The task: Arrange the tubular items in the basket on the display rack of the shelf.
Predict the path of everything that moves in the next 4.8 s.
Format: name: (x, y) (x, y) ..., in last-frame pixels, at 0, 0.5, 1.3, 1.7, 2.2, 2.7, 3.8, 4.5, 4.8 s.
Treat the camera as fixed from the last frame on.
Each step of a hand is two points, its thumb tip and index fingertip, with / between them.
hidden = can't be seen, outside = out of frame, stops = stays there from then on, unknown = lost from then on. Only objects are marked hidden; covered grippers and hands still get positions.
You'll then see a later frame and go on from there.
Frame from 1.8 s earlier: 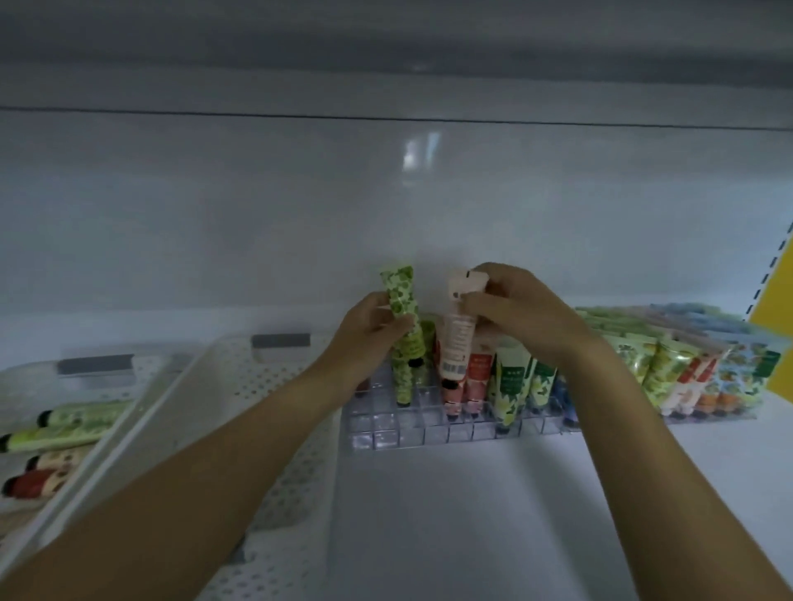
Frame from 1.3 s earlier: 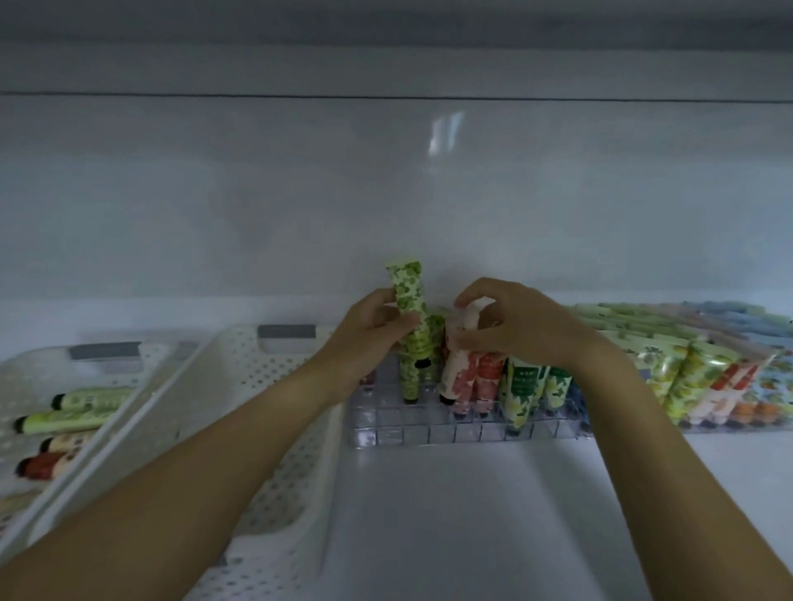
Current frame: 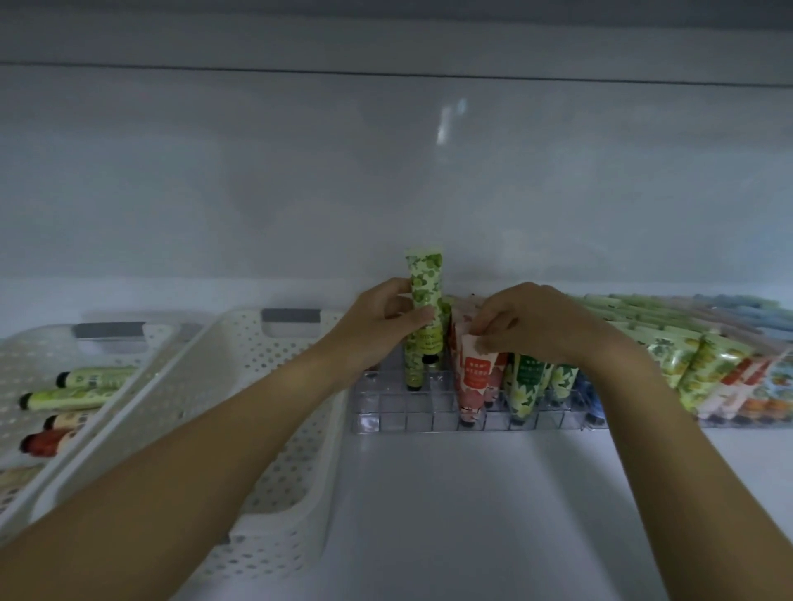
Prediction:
light green floral tube: (428, 305) (441, 302) (441, 346) stops
light green floral tube: (68, 399) (68, 399) (68, 399) (68, 399) (68, 399) (68, 399) (81, 416) (4, 279) (250, 269)
light green floral tube: (97, 378) (97, 378) (97, 378) (97, 378) (97, 378) hidden (106, 383) (156, 256) (393, 267)
left hand: (436, 303)/(437, 285) (420, 300)/(422, 289) (412, 324)/(418, 304) (409, 322)/(423, 312) (410, 309)/(427, 306) (233, 259)/(259, 252) (46, 421)/(57, 409) (54, 263)/(70, 288) (268, 259)/(281, 266)
right hand: (470, 340)/(465, 331) (449, 264)/(449, 264) (454, 303)/(436, 304) (457, 308)/(449, 309) (471, 286)/(451, 292) (275, 287)/(246, 282) (144, 374)/(152, 358) (196, 221)/(201, 217) (398, 208)/(392, 198)

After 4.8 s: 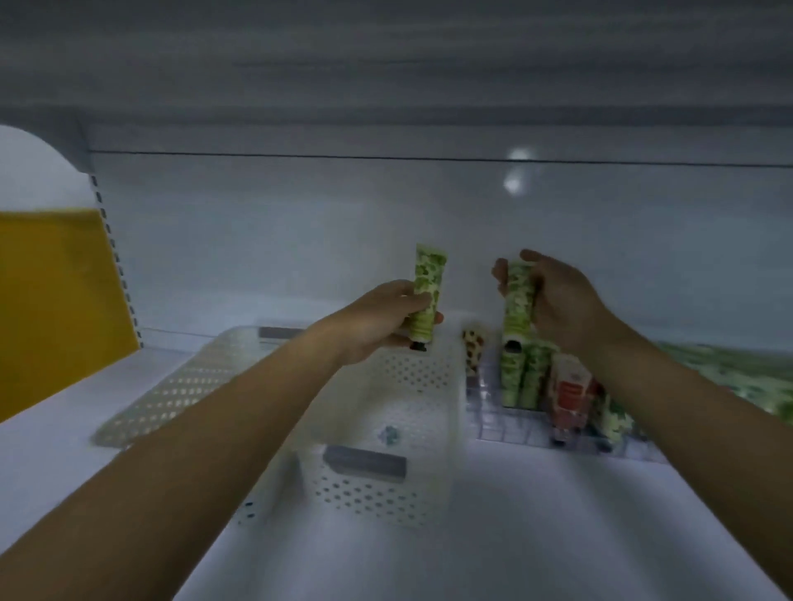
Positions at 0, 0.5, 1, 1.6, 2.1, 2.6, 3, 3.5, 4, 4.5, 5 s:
light green floral tube: (426, 297) (529, 324) (528, 365) (525, 387) (520, 391) stops
light green floral tube: (518, 304) (594, 330) (552, 362) (542, 394) stops
pink tube with red label: (241, 434) (241, 434) (241, 434) (241, 434) (241, 434) (241, 434) (241, 434) (241, 434) (241, 437) (217, 342) (401, 298)
cream tube with red spots: (279, 379) (279, 379) (279, 379) (279, 379) (279, 379) (279, 379) (279, 379) (274, 381) (270, 384) (280, 302) (466, 310)
left hand: (430, 292)/(436, 297) (532, 327)/(534, 324) (535, 364)/(542, 347) (526, 382)/(522, 368) (522, 342)/(524, 343) (511, 332)/(517, 332) (374, 287)/(382, 288) (248, 396)/(255, 397) (238, 435)/(244, 436) (228, 325)/(241, 321) (398, 278)/(415, 257)
right hand: (522, 260)/(520, 253) (598, 286)/(587, 268) (562, 326)/(560, 327) (546, 349)/(545, 361) (552, 347)/(538, 348) (557, 324)/(545, 327) (443, 324)/(430, 328) (260, 382)/(258, 383) (291, 408)/(299, 386) (285, 291)/(283, 293) (465, 291)/(433, 292)

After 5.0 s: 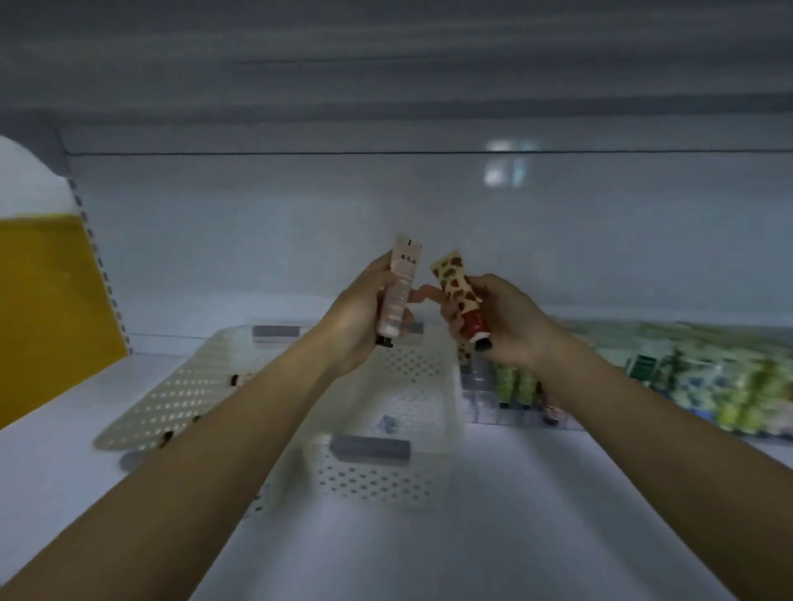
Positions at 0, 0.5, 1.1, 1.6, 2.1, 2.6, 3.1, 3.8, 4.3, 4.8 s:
pink tube with red label: (398, 290) (532, 298) (454, 290) (466, 294) (480, 298) (495, 301) (605, 325) (592, 384) (581, 392) (581, 392)
cream tube with red spots: (461, 300) (644, 334) (514, 312) (492, 326) (484, 344) stops
left hand: (394, 271)/(409, 250) (548, 297)/(544, 283) (455, 287)/(460, 282) (464, 292)/(472, 287) (478, 298)/(489, 292) (514, 320)/(489, 301) (545, 352)/(540, 347) (538, 351)/(537, 354) (479, 292)/(485, 287) (255, 374)/(269, 363)
right hand: (459, 282)/(428, 284) (638, 316)/(630, 312) (517, 293)/(522, 288) (497, 305)/(497, 295) (500, 290)/(492, 292) (498, 283)/(498, 274) (617, 297)/(616, 287) (598, 346)/(596, 337) (512, 315)/(498, 304) (282, 355)/(278, 346)

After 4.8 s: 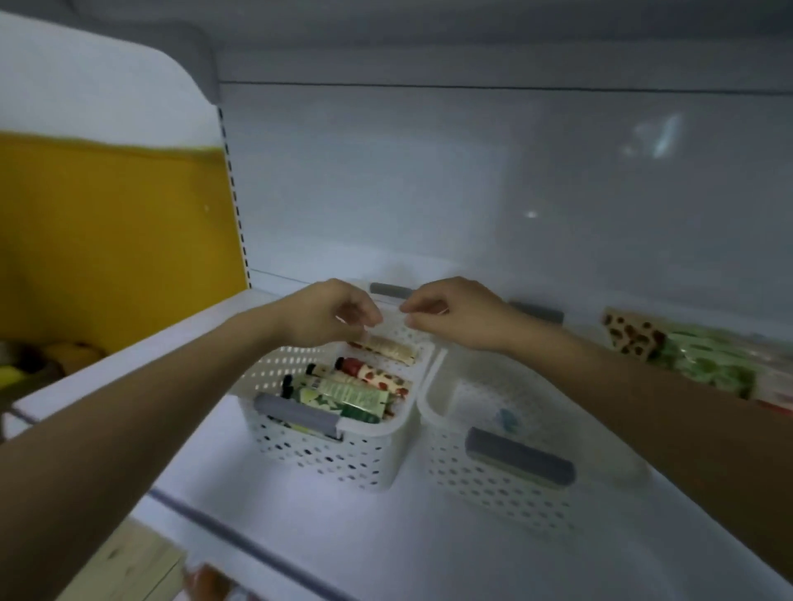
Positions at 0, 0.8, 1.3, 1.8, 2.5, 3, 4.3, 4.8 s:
cream tube with red spots: (374, 377) (374, 370) (462, 256) (670, 307) (611, 268) (602, 256) (625, 361) (624, 361)
cream tube with red spots: (382, 347) (371, 336) (594, 222) (769, 338) (648, 339) (628, 342) (663, 342) (649, 363)
left hand: (366, 333)/(380, 324) (353, 362)/(359, 350) (463, 290)/(462, 260) (691, 318)/(658, 310) (616, 272)/(596, 255) (608, 256)/(573, 234) (616, 323)/(628, 321) (617, 323)/(629, 322)
right hand: (400, 318)/(394, 307) (374, 330)/(390, 326) (601, 195)/(606, 191) (778, 298)/(785, 299) (655, 305)/(654, 305) (632, 312)/(630, 306) (673, 296)/(659, 296) (650, 322)/(630, 314)

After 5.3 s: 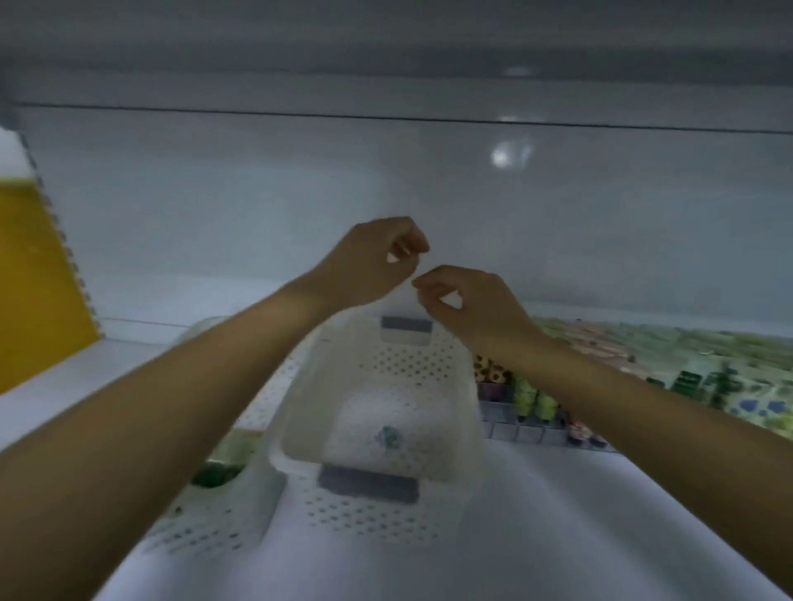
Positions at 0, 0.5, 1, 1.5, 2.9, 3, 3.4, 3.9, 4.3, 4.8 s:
light green floral tube: (193, 452) (193, 452) (214, 413) (195, 296) (528, 304) (506, 293) (460, 289) (479, 278) (548, 304) (541, 372)
cream tube with red spots: hidden hidden hidden (248, 313) (592, 417) (576, 403) (498, 355) (483, 365) stops
left hand: (415, 250)/(425, 245) (206, 427)/(229, 408) (211, 420)/(214, 408) (227, 304)/(229, 302) (540, 302)/(535, 302) (514, 284)/(512, 296) (467, 279)/(470, 290) (487, 274)/(469, 276) (550, 318)/(531, 307) (506, 304)/(513, 313)
right hand: (418, 292)/(406, 282) (211, 429)/(216, 410) (246, 420)/(258, 405) (255, 290)/(254, 293) (584, 387)/(590, 400) (569, 377)/(579, 392) (502, 324)/(494, 316) (496, 327)/(488, 330) (541, 276)/(559, 289) (538, 346)/(543, 339)

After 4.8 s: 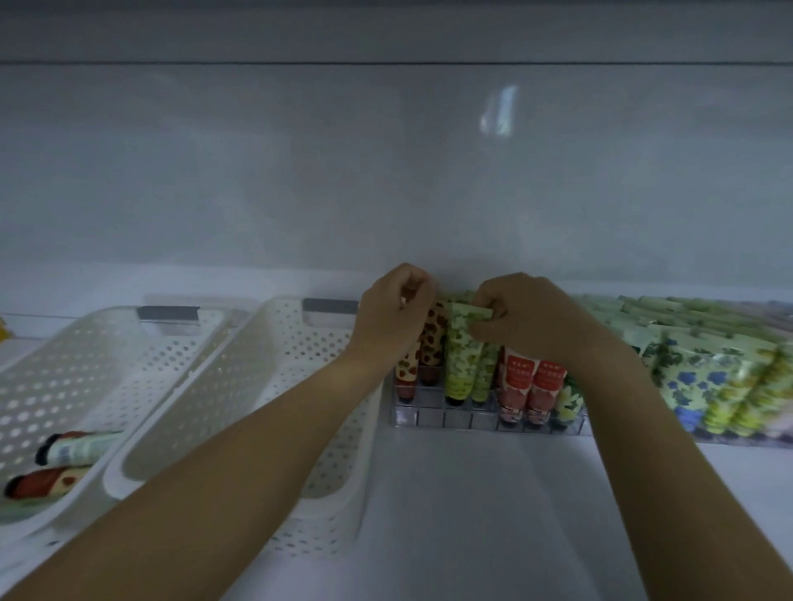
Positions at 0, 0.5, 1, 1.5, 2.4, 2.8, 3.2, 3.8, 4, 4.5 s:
light green floral tube: (465, 352) (461, 371) stops
white perforated basket with grey handles: (93, 415) (93, 415) (93, 415) (46, 460) outside outside stops
cream tube with red spots: hidden hidden hidden hidden (35, 424) (35, 424) (93, 402) (88, 405) (71, 385) (234, 257)
white tube with dark green label: hidden hidden hidden hidden (168, 373) (168, 373) (168, 373) (166, 366) (140, 317) (419, 241)
left hand: (430, 277)/(438, 288) (432, 271)/(442, 288) (331, 226)/(337, 229) (89, 392)/(112, 377) (75, 348)/(97, 339) (121, 384)/(142, 368) (133, 397)/(148, 391) (130, 411)/(138, 402) (121, 393)/(127, 395) (320, 284)/(319, 262)
right hand: (464, 323)/(471, 315) (463, 337)/(470, 322) (358, 291)/(353, 282) outside outside (128, 332)/(132, 329) (195, 369)/(211, 360) (176, 379)/(202, 356) (143, 306)/(169, 309) (426, 209)/(432, 196)

